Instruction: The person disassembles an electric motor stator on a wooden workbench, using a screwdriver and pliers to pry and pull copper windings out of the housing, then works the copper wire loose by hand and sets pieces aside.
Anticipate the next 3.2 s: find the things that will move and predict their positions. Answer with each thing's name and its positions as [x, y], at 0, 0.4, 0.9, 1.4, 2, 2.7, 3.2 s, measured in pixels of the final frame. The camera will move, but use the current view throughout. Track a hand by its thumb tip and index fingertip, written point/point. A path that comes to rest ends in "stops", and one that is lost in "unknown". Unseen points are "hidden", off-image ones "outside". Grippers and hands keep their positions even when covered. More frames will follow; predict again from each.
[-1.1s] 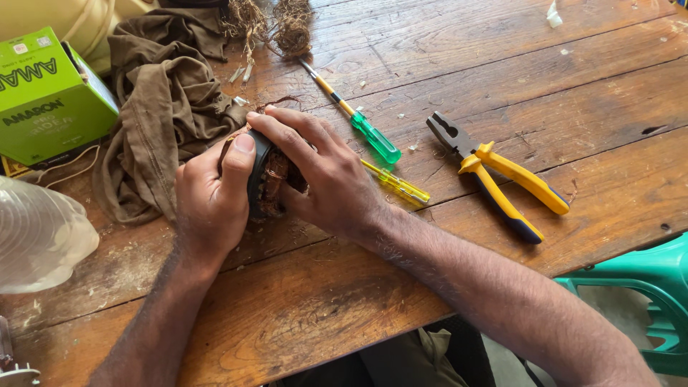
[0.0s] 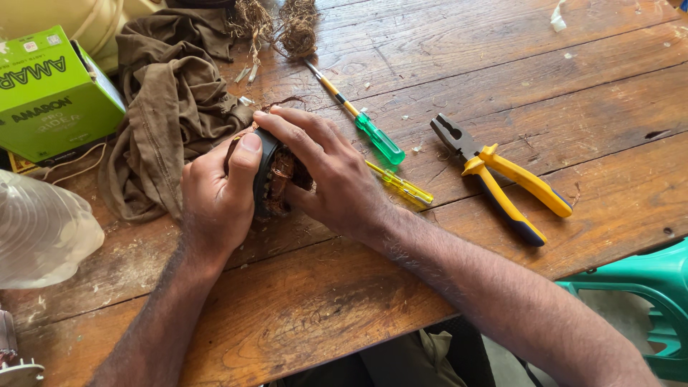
left hand: [248, 136]/[261, 132] [250, 135]/[259, 122] [249, 135]/[260, 132] [247, 135]/[255, 155] [247, 136]/[252, 134] [249, 133]/[259, 128] [245, 133]/[252, 119]
right hand: [274, 185]/[261, 113] [283, 189]/[243, 105] [276, 183]/[250, 107] [275, 181]/[261, 114] [278, 187]/[253, 100] [286, 187]/[263, 88] [287, 185]/[262, 87]

